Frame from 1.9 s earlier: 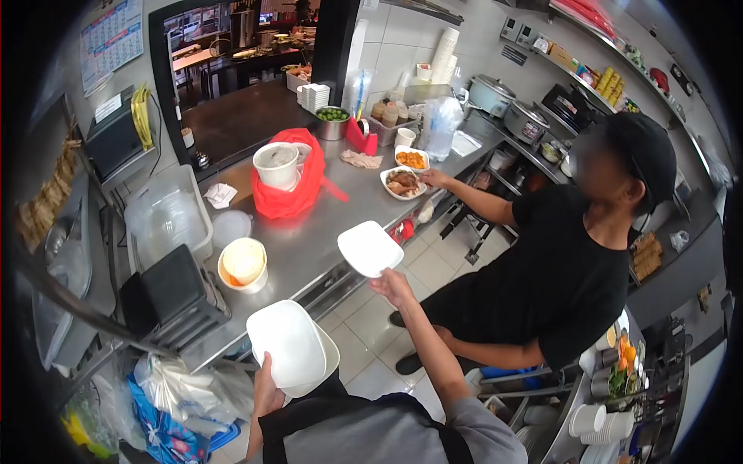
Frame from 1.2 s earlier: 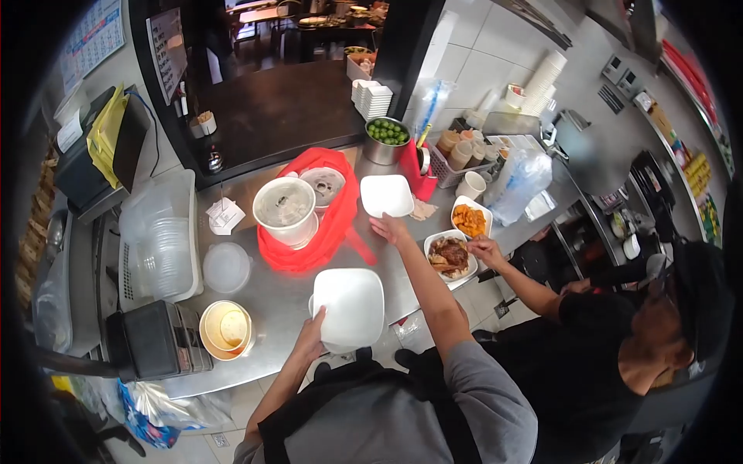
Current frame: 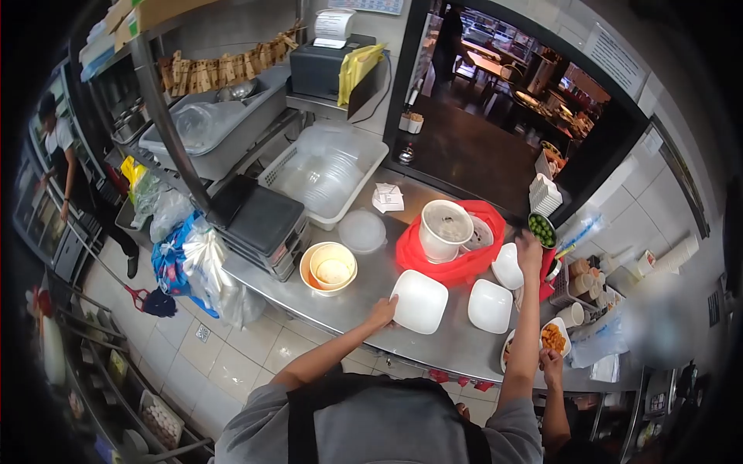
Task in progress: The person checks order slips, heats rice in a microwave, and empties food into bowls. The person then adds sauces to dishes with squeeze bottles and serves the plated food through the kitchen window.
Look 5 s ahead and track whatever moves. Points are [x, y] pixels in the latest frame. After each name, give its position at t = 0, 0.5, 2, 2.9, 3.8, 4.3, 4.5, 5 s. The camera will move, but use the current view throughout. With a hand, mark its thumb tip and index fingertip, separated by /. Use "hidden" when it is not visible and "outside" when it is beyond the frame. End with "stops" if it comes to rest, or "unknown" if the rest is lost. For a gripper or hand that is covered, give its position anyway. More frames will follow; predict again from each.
white printed order slip: [333, 24] [333, 24] [83, 360] hidden hidden hidden hidden hidden
left hand: [397, 297]/[397, 308] [368, 317]/[363, 301] [104, 367]/[97, 355] unknown
right hand: [518, 239]/[524, 230] [350, 77]/[348, 61] [103, 347]/[98, 349] [77, 379]/[73, 380] [76, 385]/[72, 384] [85, 381]/[79, 375] [93, 367]/[90, 361] [142, 341]/[148, 324]

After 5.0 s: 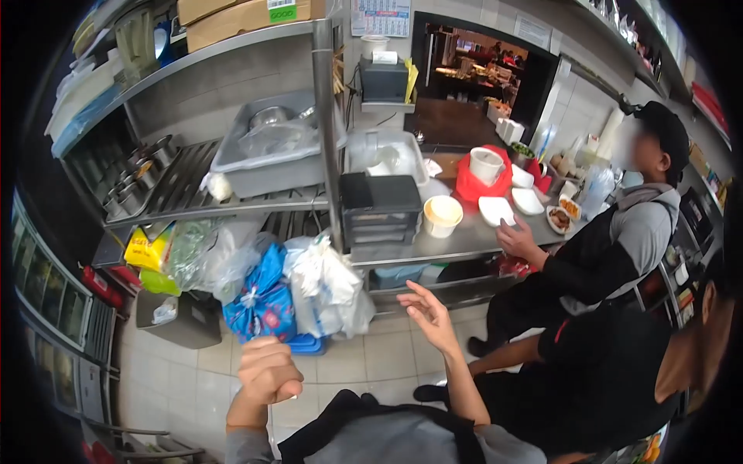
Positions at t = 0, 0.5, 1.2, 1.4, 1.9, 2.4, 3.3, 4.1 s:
white printed order slip: [384, 56] [384, 56] [391, 66] [411, 129] [515, 198] [518, 258] [634, 260] [636, 194]
white printed order slip: hidden [375, 151] [380, 148] [401, 154] [481, 181] [570, 221] [610, 248] [606, 217]
left hand: [308, 394]/[294, 375] [320, 258]/[317, 254] [393, 161]/[387, 157] [391, 173]/[383, 167] [377, 156]/[384, 141] [549, 222]/[561, 221] [609, 237]/[605, 234] [605, 226]/[605, 212]
right hand: [410, 309]/[408, 287] [385, 78]/[384, 71] [398, 79]/[400, 75] [421, 144]/[418, 135] [517, 218]/[517, 211] [520, 260]/[517, 251] [636, 274]/[638, 258] [640, 200]/[638, 192]

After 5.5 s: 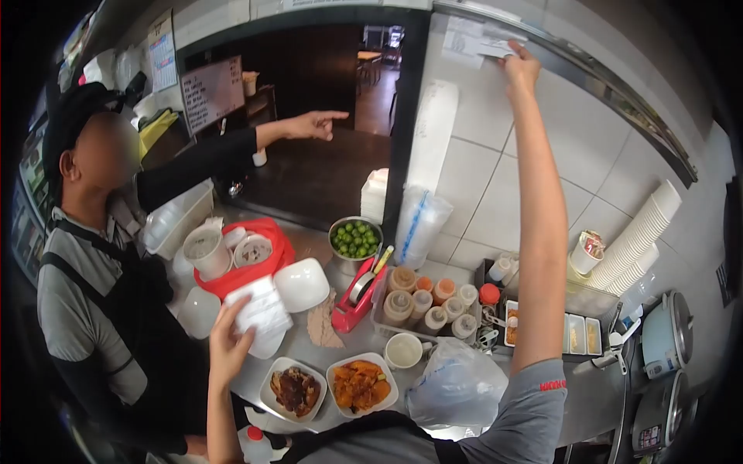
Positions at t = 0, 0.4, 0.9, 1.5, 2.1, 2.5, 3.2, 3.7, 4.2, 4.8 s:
white paper food tub: [207, 252] [207, 252] [207, 252] [207, 252] [207, 251] [196, 231] [248, 441] outside outside outside
clear round plastic lid: [202, 242] [202, 242] [202, 242] [202, 242] [202, 241] [190, 226] [246, 444] outside outside outside
white printed order slip: [260, 311] [303, 232] [324, 207] [333, 213] stops
left hand: [250, 331]/[247, 298] [295, 244]/[297, 217] [318, 214]/[320, 210] [319, 215]/[321, 202] [196, 252]/[200, 259] [182, 251]/[189, 251] outside outside outside outside
right hand: [508, 58]/[507, 43] [509, 51]/[517, 41] [477, 97]/[497, 82] [472, 97]/[488, 80] [470, 90]/[487, 65] [258, 133]/[254, 137] [267, 402]/[273, 417] [240, 459]/outside [259, 455]/[270, 461] outside/[276, 461]

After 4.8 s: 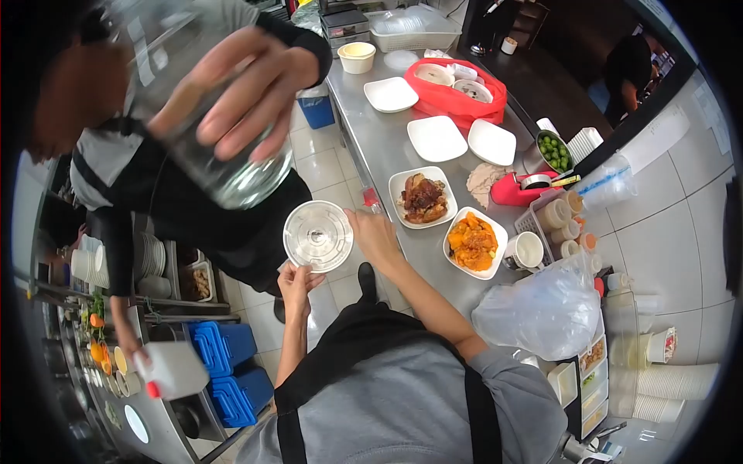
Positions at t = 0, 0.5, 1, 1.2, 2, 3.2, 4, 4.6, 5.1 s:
white paper food tub: [318, 237] [349, 282] [297, 217] [241, 195] [302, 117] [375, 131] [386, 131] [386, 121] [383, 120]
clear round plastic lid: [318, 235] [348, 281] [281, 213] [218, 193] [298, 108] [374, 118] [384, 118] [383, 105] [381, 49]
left hand: [306, 267]/[304, 270] [318, 294]/[313, 294] [250, 228]/[248, 228] [203, 212]/[209, 200] [275, 115]/[272, 116] [387, 88]/[397, 120] [399, 91]/[404, 117] [398, 94]/[405, 123] [361, 49]/[377, 46]
right hand: [343, 214]/[359, 228] [312, 211]/[324, 214] [348, 147]/[346, 159] [356, 126]/[360, 126] [323, 103]/[326, 108] [401, 97]/[409, 94] [412, 96]/[419, 98] [395, 72]/[402, 74] [428, 51]/[430, 53]

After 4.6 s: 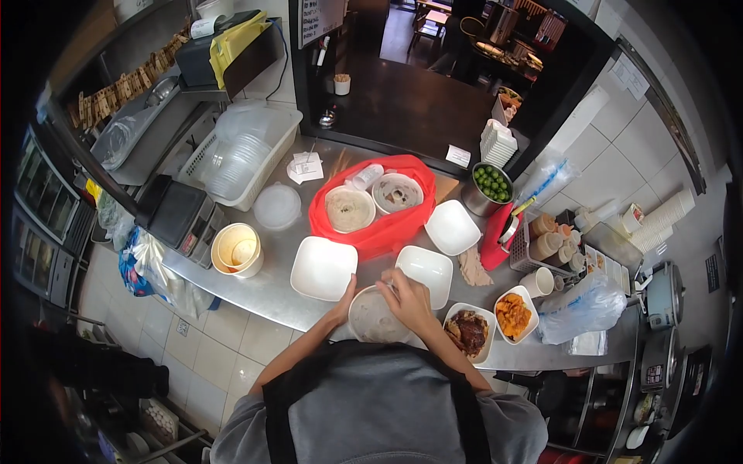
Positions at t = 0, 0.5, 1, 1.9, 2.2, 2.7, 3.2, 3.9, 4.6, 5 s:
white square bowl: [324, 268] [324, 268] [324, 268] [324, 268] [324, 268] [324, 268] [324, 268] [324, 268] [319, 293] [340, 304]
white paper food tub: [380, 316] [384, 322] [384, 322] [384, 322] [384, 322] [384, 322] [384, 322] [384, 322] [383, 325] [352, 280]
clear round plastic lid: [380, 316] [390, 299] [331, 249] [280, 202] stops
left hand: [354, 275]/[379, 290] [348, 316]/[354, 291] unknown
right hand: [381, 287]/[388, 281] [446, 260]/[447, 258] unknown

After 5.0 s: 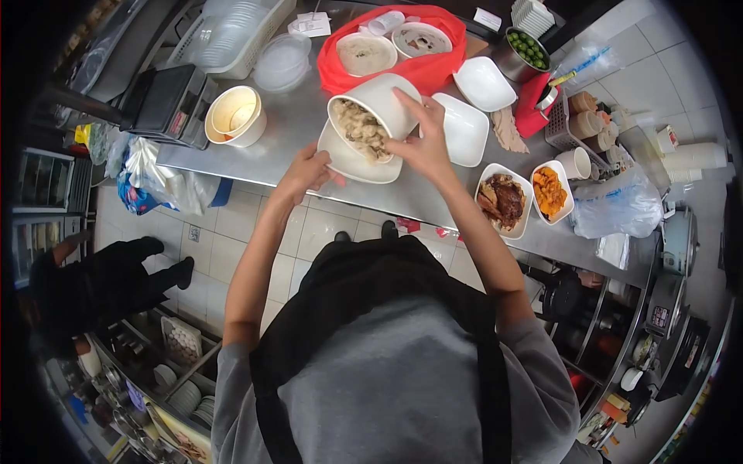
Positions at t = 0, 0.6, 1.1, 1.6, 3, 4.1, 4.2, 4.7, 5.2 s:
white square bowl: [359, 155] [358, 126] [350, 133] [353, 135] [360, 136] [363, 129] [362, 130] [343, 134] [334, 136]
white paper food tub: [374, 116] [371, 92] [362, 109] [367, 110] [372, 100] [399, 82] [392, 87] [397, 78] [419, 78]
left hand: [328, 159]/[335, 146] [322, 131]/[331, 124] [332, 135]/[338, 128] [344, 155]/[340, 135] [348, 159]/[342, 138] [352, 161]/[344, 141] [350, 161]/[342, 139] [326, 171]/[321, 143] [319, 174]/[317, 150]
right hand: [390, 146]/[398, 94] [387, 125]/[382, 70] [381, 151]/[374, 99] [384, 151]/[386, 95] [395, 143]/[389, 89] [406, 126]/[439, 71] [404, 128]/[433, 72] [398, 123]/[440, 69] [403, 118]/[460, 83]

